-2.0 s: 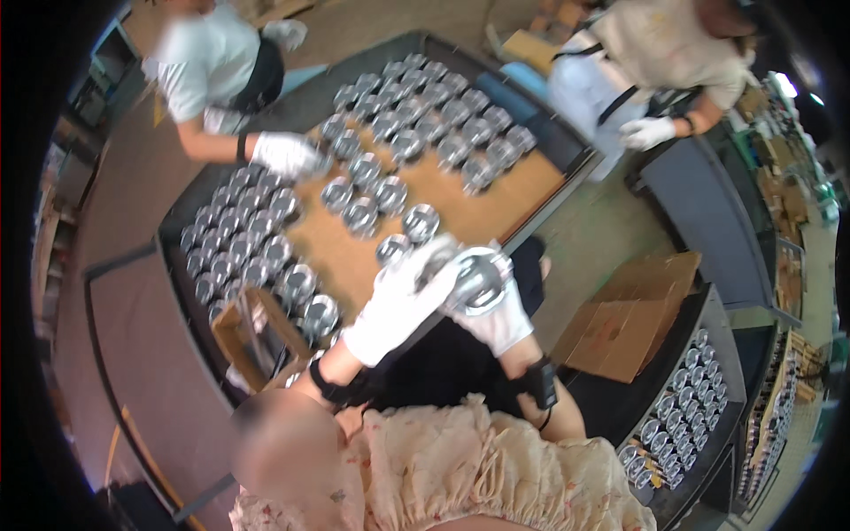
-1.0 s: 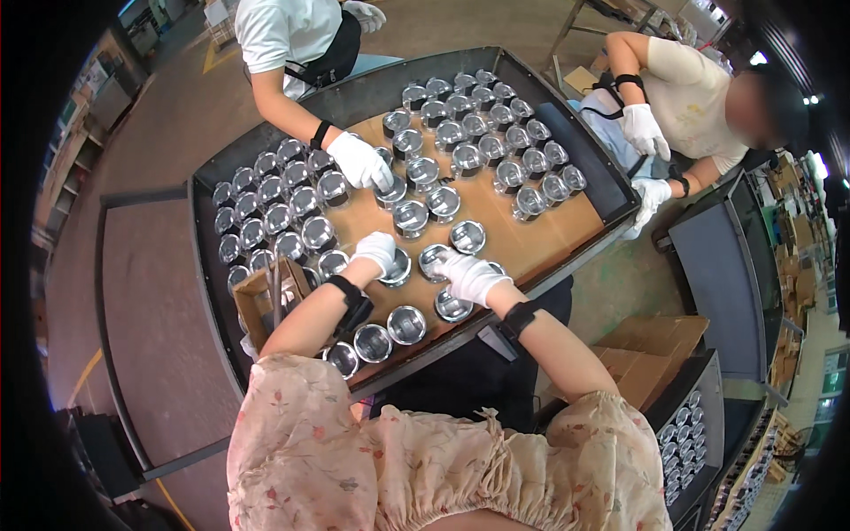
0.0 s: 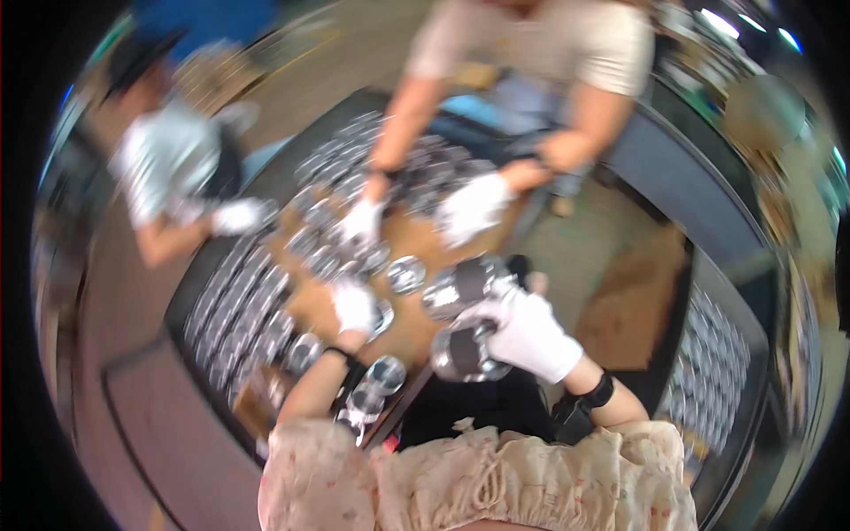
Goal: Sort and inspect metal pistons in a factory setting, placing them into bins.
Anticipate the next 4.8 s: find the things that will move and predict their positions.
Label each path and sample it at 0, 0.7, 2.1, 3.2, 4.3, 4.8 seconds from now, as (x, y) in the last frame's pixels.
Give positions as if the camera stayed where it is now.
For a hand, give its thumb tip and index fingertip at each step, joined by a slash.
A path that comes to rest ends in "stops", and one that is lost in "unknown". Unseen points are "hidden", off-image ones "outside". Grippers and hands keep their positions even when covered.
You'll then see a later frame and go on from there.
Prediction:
shiny metal piston: (375, 316) hidden (599, 459) (621, 462) (621, 462) (614, 457)
shiny metal piston: (349, 280) hidden (635, 457) (628, 403) (639, 415) (634, 412)
pair of shiny metal pistons: (467, 319) (646, 490) (601, 497) (601, 494) (603, 495) (610, 493)
left hand: (364, 301)/(360, 296) (393, 286)/(390, 285) (620, 461)/(622, 459) (620, 419)/(625, 410) (644, 450)/(631, 436) (603, 462)/(603, 462)
right hand: (481, 329)/(463, 321) (646, 499)/(648, 491) (605, 495)/(604, 496) (602, 494)/(600, 493) (604, 495)/(605, 495) (611, 492)/(609, 491)

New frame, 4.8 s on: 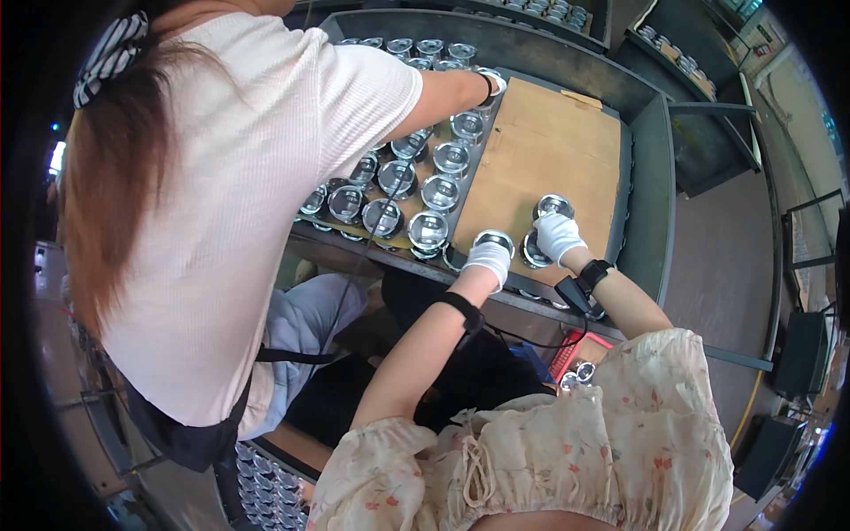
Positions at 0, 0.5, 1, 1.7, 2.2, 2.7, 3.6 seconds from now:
shiny metal piston: (493, 248) (481, 241) (471, 244) hidden hidden hidden hidden
pair of shiny metal pistons: (546, 230) (509, 185) (493, 182) hidden hidden hidden hidden
pair of shiny metal pistons: hidden hidden hidden hidden (371, 530) (377, 510) (389, 480)
left hand: (499, 261)/(500, 257) (493, 255)/(488, 252) (487, 242)/(486, 241) outside (392, 523)/(393, 524) (378, 503)/(379, 505) (376, 523)/(382, 521)
right hand: (544, 232)/(544, 230) (506, 184)/(506, 184) (484, 184)/(488, 182) (384, 374)/(381, 367) (370, 483)/(368, 478) (371, 476)/(369, 472) (396, 471)/(398, 472)

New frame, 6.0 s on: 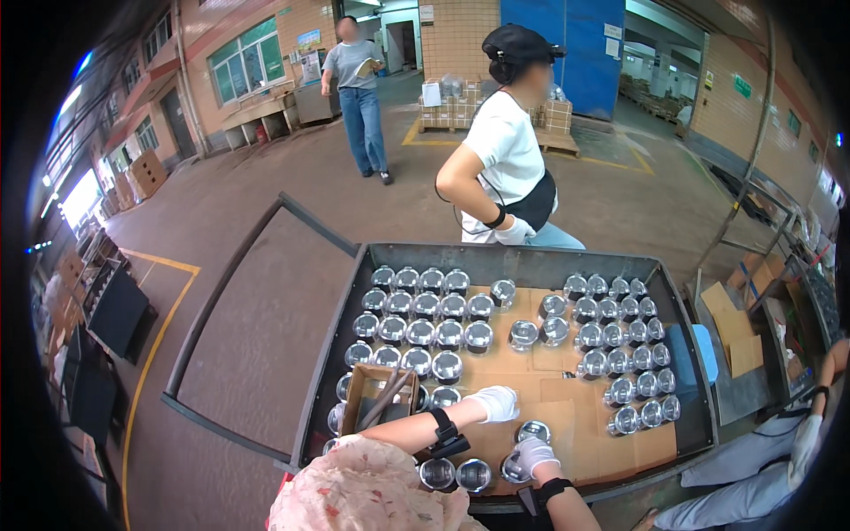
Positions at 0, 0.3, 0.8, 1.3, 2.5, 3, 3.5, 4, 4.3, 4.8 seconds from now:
left hand: (516, 412)/(506, 409) (517, 413)/(506, 409) (518, 414)/(508, 410) (506, 407)/(496, 401) (570, 421)/(570, 412) (695, 483)/(696, 476) (573, 450)/(572, 440) (533, 453)/(531, 439) (495, 444)/(482, 434) (485, 474)/(469, 472)

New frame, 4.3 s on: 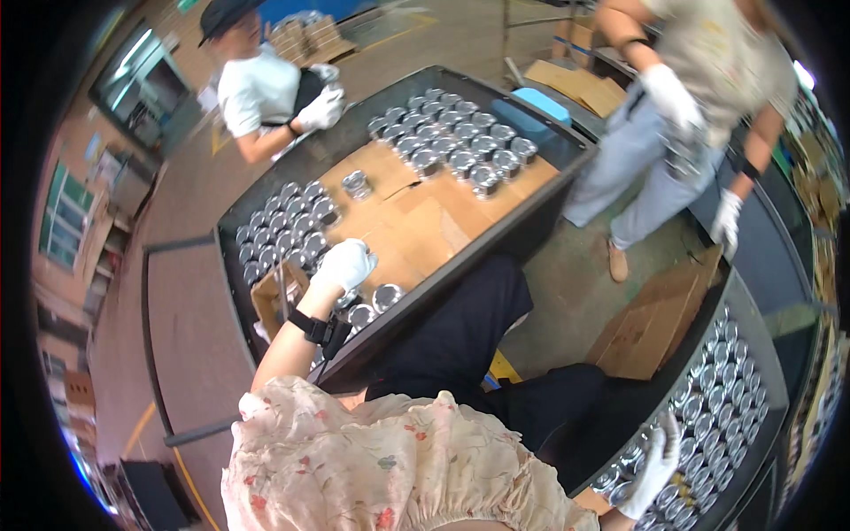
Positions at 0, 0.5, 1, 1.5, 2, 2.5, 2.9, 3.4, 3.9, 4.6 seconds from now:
shiny metal piston: (388, 299) (391, 298) (406, 289) (464, 241) (512, 247) (510, 256) (510, 261) (535, 252) (529, 284) (508, 301)
left hand: (372, 255)/(361, 259) (400, 292)/(392, 303) (410, 272)/(410, 275) (457, 241)/(462, 230) (502, 222)/(512, 219) (503, 227)/(512, 229) (494, 234)/(505, 232) (493, 246)/(504, 231) (535, 306)/(518, 216) (497, 323)/(503, 252)
right hand: (661, 431)/(670, 415) (542, 329)/(544, 318) (524, 323)/(521, 313) (516, 276)/(509, 264) (532, 268)/(524, 251) (488, 281)/(535, 244) (548, 266)/(494, 260) (506, 272)/(563, 246) (581, 262)/(546, 240) (542, 267)/(516, 256)

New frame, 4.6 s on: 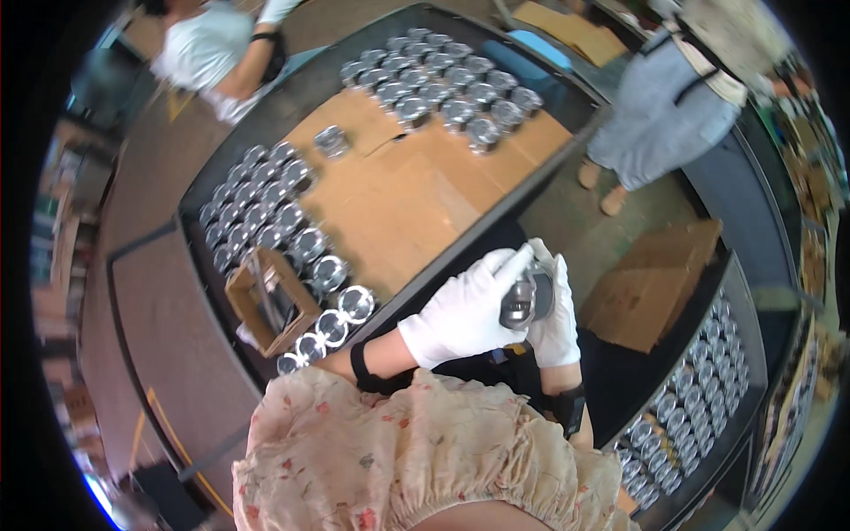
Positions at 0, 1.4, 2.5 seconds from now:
shiny metal piston: (526, 297) (400, 264) hidden
shiny metal piston: (355, 304) (352, 302) (495, 218)
left hand: (518, 326)/(526, 249) (355, 274)/(357, 288) (467, 197)/(483, 193)
right hand: (563, 261)/(531, 244) (528, 289)/(516, 278) (531, 277)/(498, 266)

